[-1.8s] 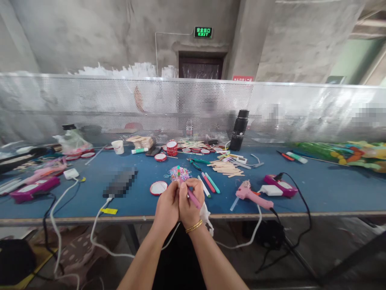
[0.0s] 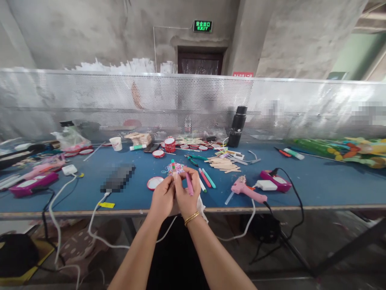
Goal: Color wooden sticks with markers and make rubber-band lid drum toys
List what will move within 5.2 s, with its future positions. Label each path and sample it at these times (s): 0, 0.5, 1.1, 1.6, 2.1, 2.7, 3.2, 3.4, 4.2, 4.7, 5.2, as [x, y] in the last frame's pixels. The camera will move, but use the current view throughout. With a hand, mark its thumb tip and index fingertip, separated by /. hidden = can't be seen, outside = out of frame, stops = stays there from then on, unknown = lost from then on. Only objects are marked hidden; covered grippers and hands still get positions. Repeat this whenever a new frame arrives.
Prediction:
left hand: [178, 181]/[179, 187] [178, 181]/[182, 185] [180, 182]/[181, 188] [182, 182]/[181, 187] [182, 182]/[179, 187] [181, 182]/[179, 187] [181, 182]/[180, 186] [181, 182]/[179, 186] [181, 178]/[180, 181] stops
right hand: [178, 175]/[183, 172] [179, 174]/[184, 170] [181, 174]/[186, 170] [193, 173]/[185, 170] [187, 176]/[185, 180] [187, 175]/[185, 180] [186, 175]/[184, 180] [185, 175]/[184, 180] [188, 171]/[184, 169] [183, 173]/[184, 167] [182, 173]/[184, 168]

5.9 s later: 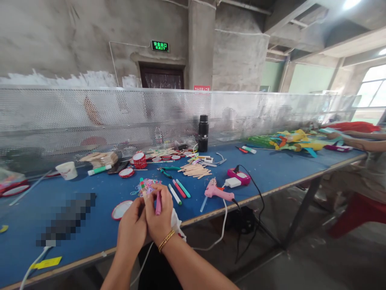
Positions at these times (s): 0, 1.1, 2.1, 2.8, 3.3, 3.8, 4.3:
left hand: [150, 202]/[152, 202] [149, 204]/[152, 204] [150, 206]/[149, 211] [149, 207]/[149, 210] [150, 207]/[149, 211] [149, 207]/[149, 211] [147, 208]/[144, 195]
right hand: [151, 195]/[151, 190] [152, 194]/[153, 189] [154, 197]/[153, 202] [157, 197]/[155, 201] [154, 198]/[154, 202] [154, 198]/[153, 203] [148, 195]/[151, 191]

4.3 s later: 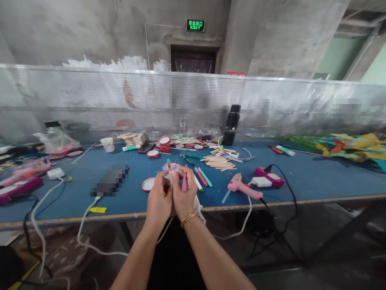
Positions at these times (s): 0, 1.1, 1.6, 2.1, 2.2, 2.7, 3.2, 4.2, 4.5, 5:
pink marker: [185, 182] [185, 181] [186, 176] [191, 179] [191, 178] [189, 172] [184, 175] stops
wooden stick with colored stripes: [170, 172] [172, 171] [171, 169] [165, 163] [167, 165] [170, 166] stops
left hand: [173, 184]/[171, 173] [172, 184]/[173, 173] [174, 178]/[176, 173] [172, 167]/[172, 170] [171, 168]/[173, 170] [174, 170]/[176, 171] stops
right hand: [175, 173]/[177, 170] [173, 172]/[178, 169] [180, 169]/[180, 166] [189, 174]/[187, 166] [189, 173]/[187, 166] [186, 166]/[184, 162] [178, 169]/[178, 170] stops

